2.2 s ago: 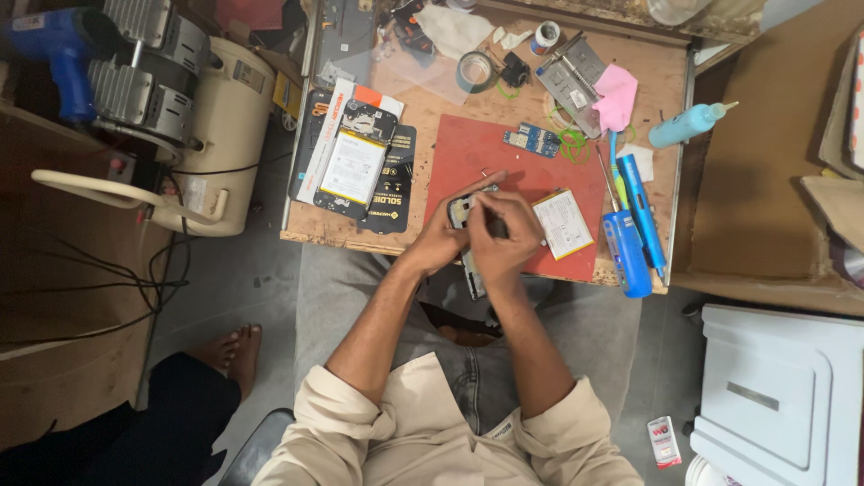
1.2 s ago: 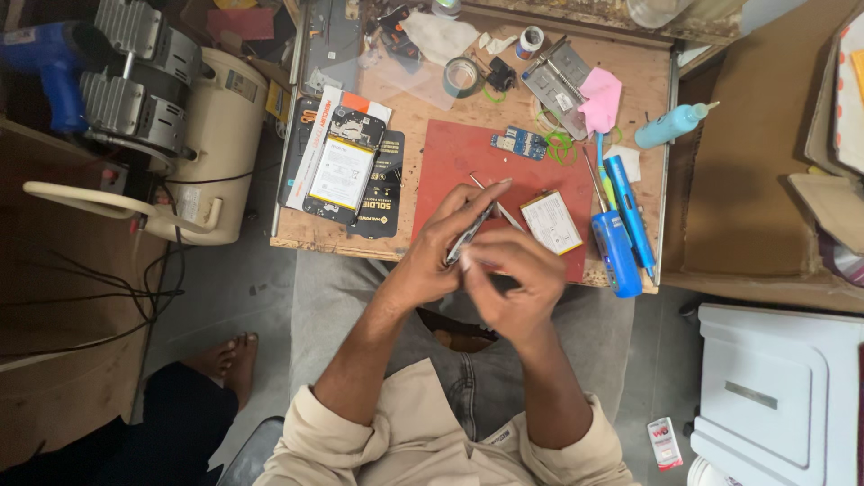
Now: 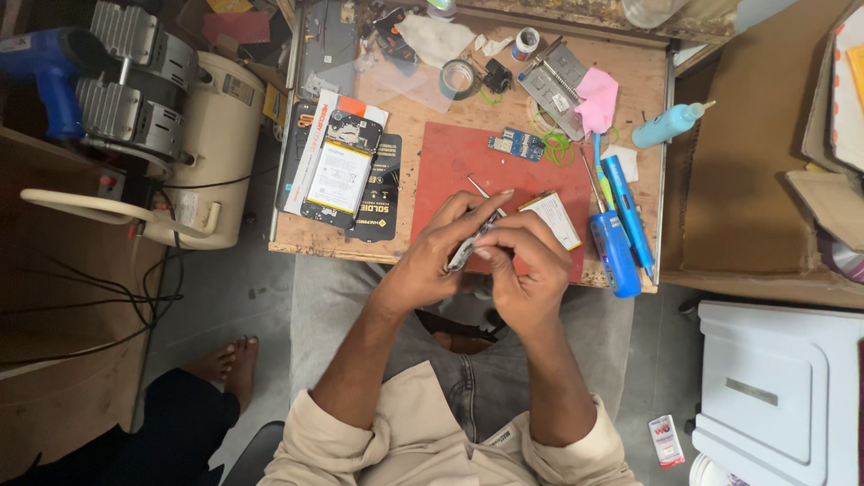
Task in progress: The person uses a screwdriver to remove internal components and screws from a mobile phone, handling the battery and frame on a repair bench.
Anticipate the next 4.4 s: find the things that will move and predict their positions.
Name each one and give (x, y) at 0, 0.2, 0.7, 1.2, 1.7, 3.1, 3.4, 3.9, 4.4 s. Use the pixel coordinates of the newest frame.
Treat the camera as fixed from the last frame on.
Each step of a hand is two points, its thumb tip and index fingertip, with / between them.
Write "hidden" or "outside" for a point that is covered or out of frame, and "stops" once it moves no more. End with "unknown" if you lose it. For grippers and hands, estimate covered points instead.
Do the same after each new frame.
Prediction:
left hand: (475, 266)/(508, 192) (465, 247)/(490, 183) (468, 224)/(476, 174) (472, 222)/(476, 174) (465, 221)/(477, 179) (463, 220)/(475, 178) (462, 213)/(473, 178) (466, 229)/(476, 179) (472, 228)/(478, 181)
right hand: (476, 242)/(484, 237) (554, 211)/(544, 209) (514, 196)/(521, 174) (456, 212)/(448, 197) (449, 209)/(452, 200) (459, 207)/(466, 201) (440, 220)/(446, 213) (473, 199)/(478, 194) (487, 193)/(494, 190)

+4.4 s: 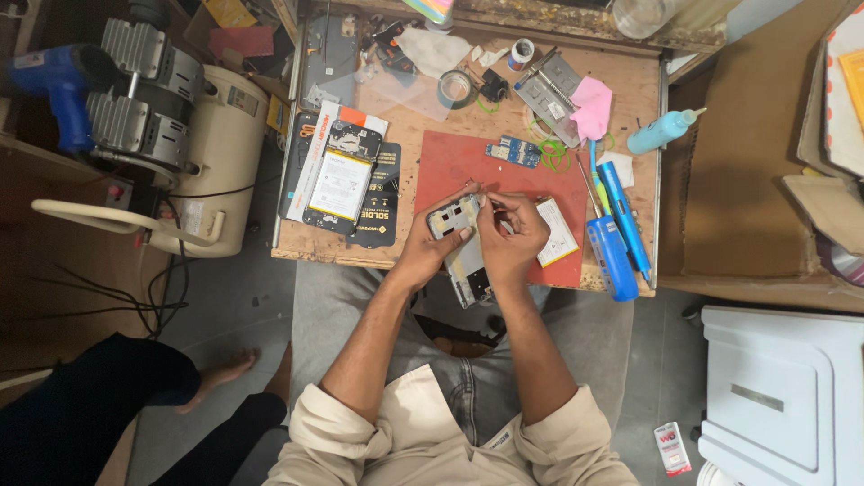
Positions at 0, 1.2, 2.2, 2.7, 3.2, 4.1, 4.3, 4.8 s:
right hand: (484, 199)/(491, 196) (479, 203)/(485, 201) (480, 203)/(487, 199) (477, 202)/(483, 201) (477, 205)/(483, 202) (455, 216)/(464, 217) (474, 204)/(482, 200) (459, 213)/(465, 212)

